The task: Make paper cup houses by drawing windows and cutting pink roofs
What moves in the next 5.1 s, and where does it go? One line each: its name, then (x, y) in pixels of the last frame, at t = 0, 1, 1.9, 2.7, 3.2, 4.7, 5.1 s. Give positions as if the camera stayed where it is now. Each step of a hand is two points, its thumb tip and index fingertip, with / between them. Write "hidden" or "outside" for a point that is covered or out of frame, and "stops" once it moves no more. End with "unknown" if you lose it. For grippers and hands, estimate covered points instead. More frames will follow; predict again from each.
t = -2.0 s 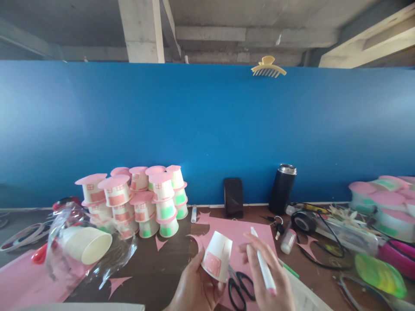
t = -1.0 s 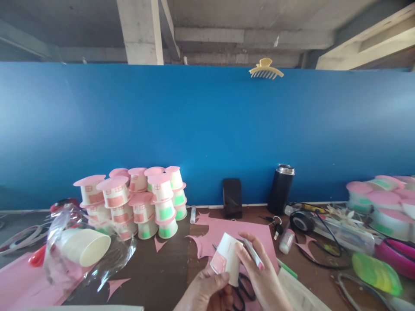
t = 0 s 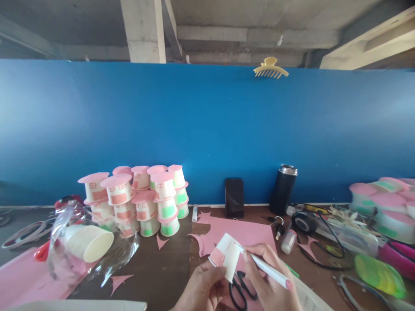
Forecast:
left hand: (229, 265)/(229, 268) (232, 269)/(230, 274) (230, 270)/(229, 272) (228, 268)/(225, 271) (228, 267)/(224, 272) (224, 265)/(221, 269) (221, 264)/(219, 267)

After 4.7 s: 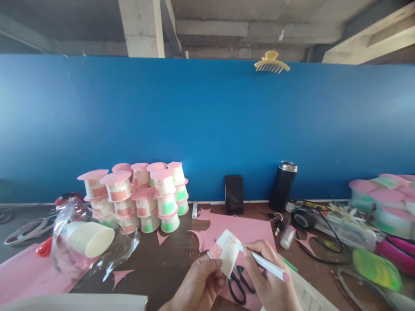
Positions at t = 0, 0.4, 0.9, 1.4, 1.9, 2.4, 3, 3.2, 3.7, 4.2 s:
white marker with pink end: (263, 262) (263, 262) (263, 263) (262, 264) (261, 265) (260, 266) (259, 267) (259, 267) (265, 269) (262, 270)
left hand: (223, 260)/(220, 263) (221, 259)/(218, 261) (219, 258)/(216, 260) (220, 259)/(218, 260) (221, 258)/(217, 261) (222, 258)/(218, 261) (221, 258)/(219, 257) (222, 259)/(219, 261) (226, 259)/(223, 266) (230, 265)/(231, 268)
right hand: (246, 252)/(245, 255) (246, 251)/(245, 255) (245, 252)/(245, 255) (245, 254)/(245, 257) (244, 254)/(244, 257) (243, 256)/(243, 261) (242, 258)/(243, 263) (243, 258)/(242, 262) (246, 256)/(246, 258) (242, 260)/(242, 260)

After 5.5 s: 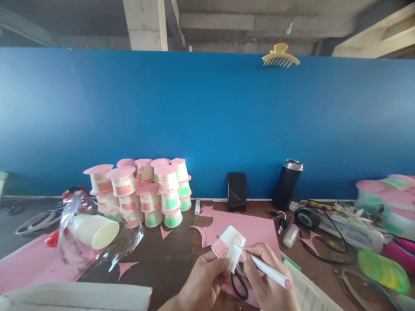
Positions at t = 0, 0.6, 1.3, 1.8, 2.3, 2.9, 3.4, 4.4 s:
white marker with pink end: (263, 267) (263, 266) (262, 265) (262, 265) (268, 261) stops
left hand: (232, 259)/(232, 262) (231, 258)/(229, 262) (226, 254)/(224, 258) (226, 254)/(224, 256) (228, 255)/(225, 259) (231, 257)/(229, 260) (231, 258)/(231, 261) (232, 259)/(233, 261)
right hand: (245, 257)/(245, 258) (245, 256)/(245, 257) (245, 255)/(246, 258) (246, 255)/(246, 258) (251, 251)/(251, 252) stops

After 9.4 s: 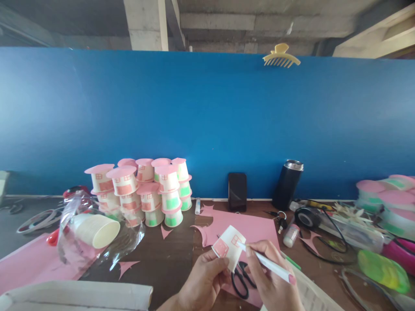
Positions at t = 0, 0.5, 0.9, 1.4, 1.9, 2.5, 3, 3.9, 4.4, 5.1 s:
white paper cup with pink drawings: (230, 246) (229, 246) (229, 246) (228, 245) (227, 245) (226, 242) (228, 240) (226, 250) (222, 242) (225, 246)
white marker with pink end: (266, 261) (266, 262) (266, 262) (267, 262) (266, 262) (274, 252) (255, 246) (254, 251) (273, 244) (267, 260)
left hand: (232, 259)/(234, 261) (231, 258)/(231, 261) (231, 257)/(230, 261) (230, 257)/(230, 261) (229, 256)/(227, 262) (228, 253)/(224, 259) (234, 256)/(238, 262) (216, 242)/(220, 255) (217, 242)/(219, 249) (223, 248)/(225, 258)
right hand: (249, 252)/(248, 254) (249, 250)/(248, 253) (249, 251)/(248, 254) (249, 250)/(248, 254) (248, 250)/(247, 253) (260, 239)/(255, 228) (236, 247)/(242, 232) (238, 257)/(237, 235) (262, 235)/(255, 220) (251, 250)/(246, 248)

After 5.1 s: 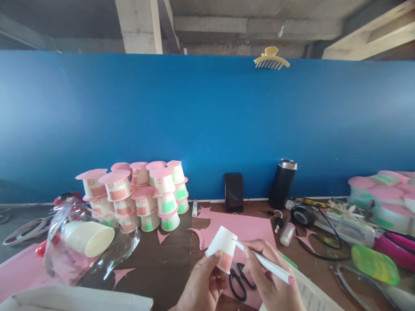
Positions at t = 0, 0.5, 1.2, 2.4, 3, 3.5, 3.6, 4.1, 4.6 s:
left hand: (220, 250)/(223, 260) (221, 250)/(226, 259) (223, 252)/(228, 263) stops
right hand: (247, 252)/(242, 249) (246, 252)/(241, 251) (246, 251)/(242, 249) (246, 251)/(242, 249) (245, 253)/(241, 251) (245, 254)/(240, 252) (245, 254)/(240, 252) (244, 255)/(240, 254) (243, 258)/(239, 257)

